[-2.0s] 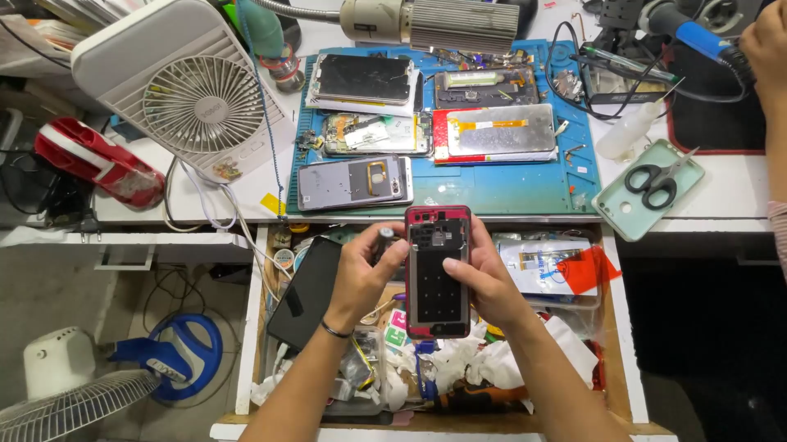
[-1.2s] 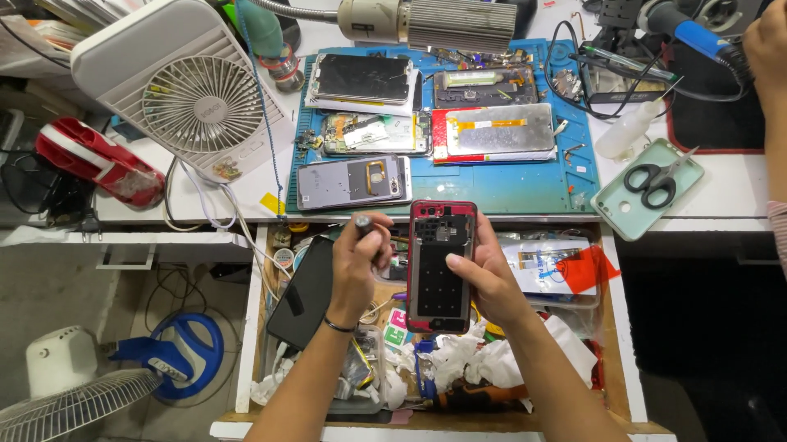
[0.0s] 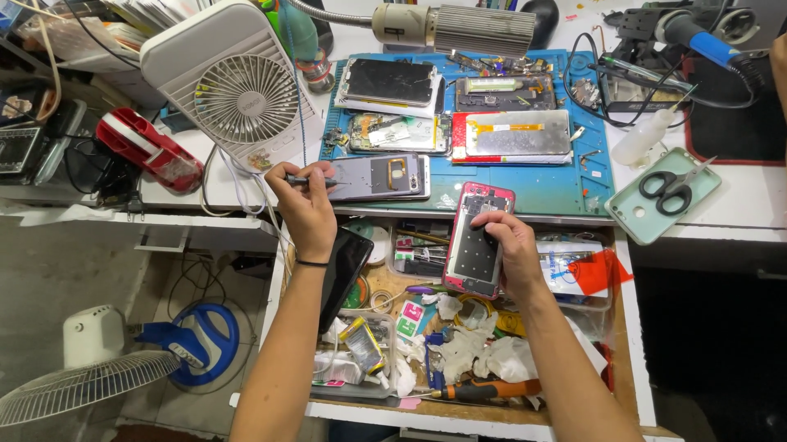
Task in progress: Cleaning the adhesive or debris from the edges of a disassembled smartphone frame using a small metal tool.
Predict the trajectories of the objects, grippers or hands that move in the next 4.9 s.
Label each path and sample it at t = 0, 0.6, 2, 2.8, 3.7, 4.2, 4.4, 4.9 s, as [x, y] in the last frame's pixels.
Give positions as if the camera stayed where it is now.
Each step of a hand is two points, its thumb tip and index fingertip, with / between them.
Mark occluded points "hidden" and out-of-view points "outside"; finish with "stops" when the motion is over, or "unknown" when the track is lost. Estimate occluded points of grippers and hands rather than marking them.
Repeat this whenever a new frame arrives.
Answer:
small dark precision screwdriver: [314, 180] [333, 180] [443, 218] [443, 219] [445, 224] [447, 191] [449, 191] [463, 195]
left hand: [315, 170]/[301, 173] [336, 168]/[319, 170] [457, 215]/[434, 204] [456, 218]/[433, 205] [460, 231]/[440, 211] [458, 197]/[444, 179] [460, 199]/[446, 181] [468, 201]/[471, 186]
right hand: [487, 226]/[475, 224] [477, 227]/[465, 219] [489, 216]/[478, 236] [488, 215]/[479, 236] [490, 215]/[476, 232] [480, 230]/[517, 173] [479, 231]/[513, 174] [477, 232]/[507, 179]

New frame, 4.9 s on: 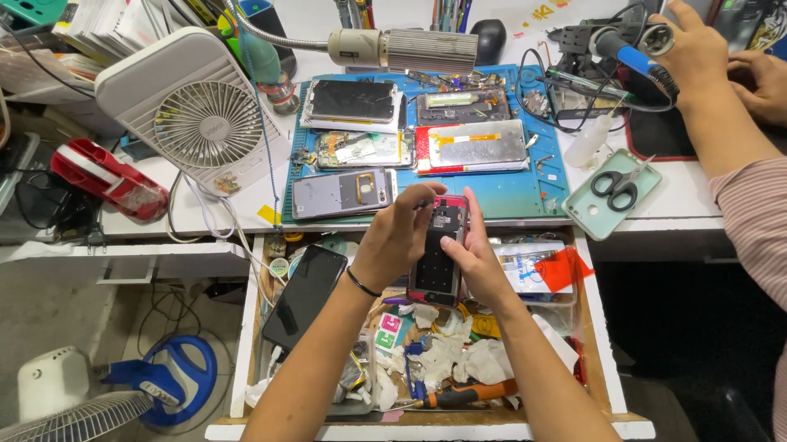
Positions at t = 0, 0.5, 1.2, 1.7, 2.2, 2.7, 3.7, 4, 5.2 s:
red disassembled smartphone: [439, 250] [434, 254] [436, 253] [436, 254] [436, 253] [437, 254] [462, 218] [416, 227] [453, 243]
small dark precision screwdriver: [427, 204] [442, 179] [439, 178] [435, 182] [435, 188] [431, 185] [391, 244] [335, 185] [291, 182]
left hand: [432, 210]/[433, 195] [444, 185]/[464, 144] [446, 180]/[451, 147] [443, 186]/[455, 158] [458, 202]/[453, 164] [454, 191]/[439, 155] [437, 237]/[403, 244] [393, 195]/[352, 200] [302, 172]/[281, 166]
right hand: [444, 239]/[469, 186] [438, 241]/[453, 203] [438, 236]/[453, 200] [440, 236]/[454, 202] [442, 233]/[457, 198] [441, 234]/[456, 199] [480, 214]/[498, 186] [536, 216]/[448, 212] [459, 232]/[448, 231]

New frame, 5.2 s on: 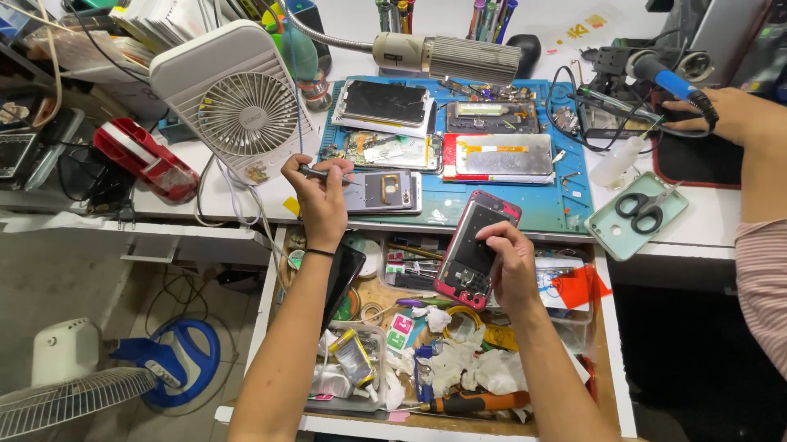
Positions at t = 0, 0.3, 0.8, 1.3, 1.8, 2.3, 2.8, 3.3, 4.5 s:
small dark precision screwdriver: [323, 176] [322, 179] [326, 179] [324, 188] [327, 203] [358, 213] [396, 225] [442, 239] [444, 234]
left hand: [334, 166]/[315, 160] [332, 170]/[311, 164] [335, 170]/[317, 162] [331, 184]/[314, 180] [333, 207]/[336, 189] [327, 215]/[355, 184] [324, 209]/[349, 159] [432, 252]/[457, 179] [454, 239]/[434, 210]
right hand: [484, 238]/[473, 236] [485, 239]/[474, 237] [482, 245]/[473, 246] [481, 240]/[471, 241] [482, 241]/[472, 242] [483, 240]/[473, 241] [484, 241]/[473, 243] [495, 224]/[471, 227] [487, 225]/[479, 245]

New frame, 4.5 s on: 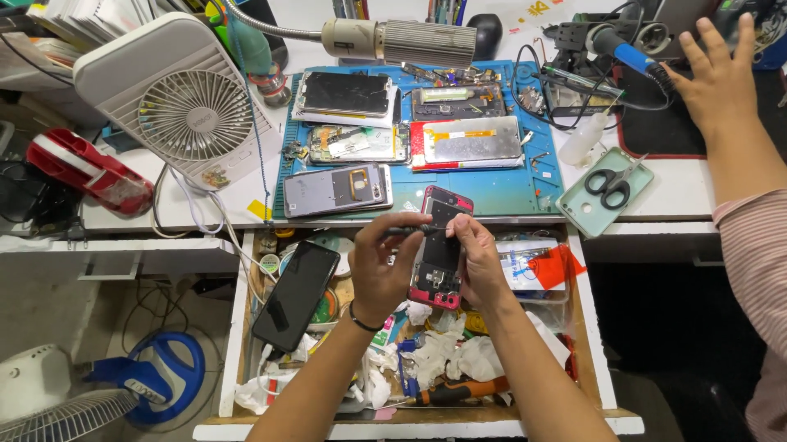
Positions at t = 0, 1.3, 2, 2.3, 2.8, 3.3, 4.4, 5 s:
small dark precision screwdriver: [411, 230] [413, 238] [412, 240] [410, 242] [391, 229] [420, 215] [452, 215] [457, 187]
left hand: [422, 234]/[398, 206] [423, 242]/[408, 231] [424, 244]/[410, 234] [423, 244]/[409, 230] [407, 231]/[382, 212] [434, 219]/[423, 194] [452, 209]/[474, 185] [480, 185]/[472, 150]
right hand: [457, 215]/[450, 236] [457, 216]/[451, 235] [453, 217]/[450, 236] [452, 217]/[448, 238] [454, 232]/[439, 194] [432, 244]/[452, 187] [428, 240]/[449, 193] [433, 227]/[440, 192]

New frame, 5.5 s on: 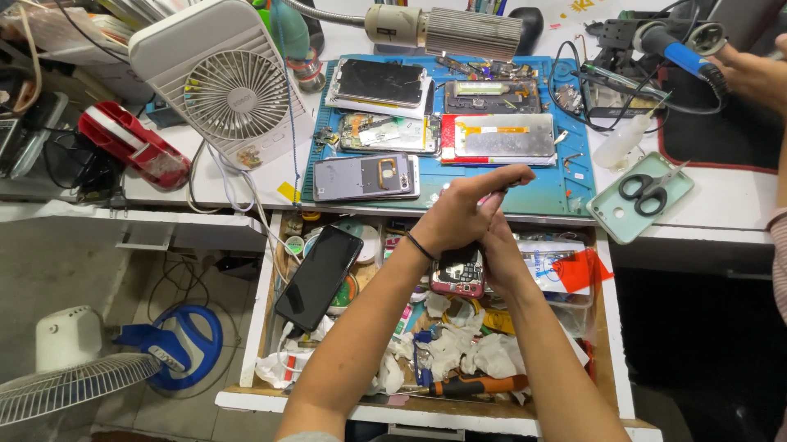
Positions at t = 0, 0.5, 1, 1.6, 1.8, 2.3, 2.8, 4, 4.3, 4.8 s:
red disassembled smartphone: [462, 250] [465, 250] [466, 250] [464, 250] [464, 249] [465, 251] [463, 249] [463, 241] [465, 241] [470, 234]
small dark precision screwdriver: [496, 196] [490, 182] [488, 185] [493, 189] [492, 183] [490, 181] [498, 187] [318, 157] [319, 153] [431, 211]
left hand: [509, 196]/[533, 165] [520, 192]/[506, 148] [504, 180]/[502, 149] [503, 191]/[524, 154] [520, 194]/[510, 148] [518, 185]/[506, 143] [509, 189]/[529, 152] [320, 157]/[298, 135] [319, 155]/[295, 134] [432, 217]/[411, 190]
right hand: [462, 222]/[473, 192] [461, 224]/[472, 192] [459, 223]/[471, 190] [464, 223]/[473, 194] [462, 225]/[470, 198] [460, 222]/[471, 192] [461, 223]/[472, 188] [466, 229]/[448, 221] [467, 228]/[451, 218] [471, 212]/[465, 209]

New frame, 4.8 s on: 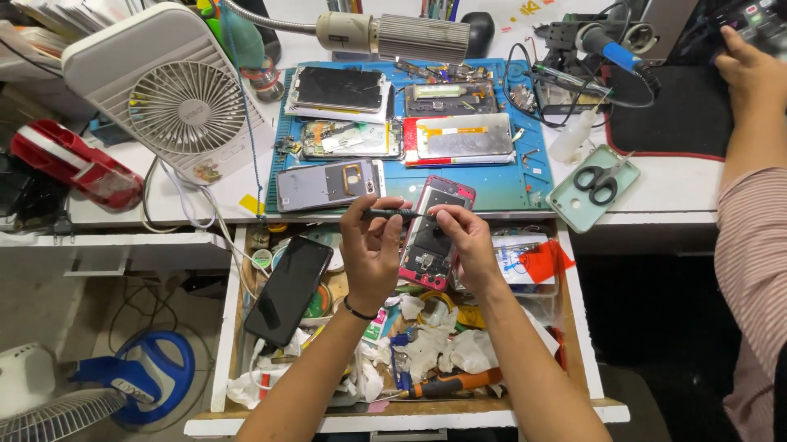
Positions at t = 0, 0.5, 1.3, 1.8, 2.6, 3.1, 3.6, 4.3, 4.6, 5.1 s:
small dark precision screwdriver: [395, 214] [396, 211] [400, 216] [365, 194] [383, 197] [405, 190] [400, 168] [405, 176] stops
left hand: [396, 220]/[374, 194] [401, 218]/[376, 190] [404, 224]/[381, 194] [368, 200]/[346, 176] [389, 204]/[380, 181] [405, 198]/[422, 173] [413, 170]/[410, 141] [430, 187]/[417, 146] [410, 179]/[420, 151] [422, 185]/[407, 147]
right hand: [435, 212]/[429, 210] [435, 212]/[426, 220] [438, 214]/[430, 229] [436, 225]/[470, 169] [434, 230]/[464, 173] [432, 230]/[446, 187] [430, 225]/[439, 191] stops

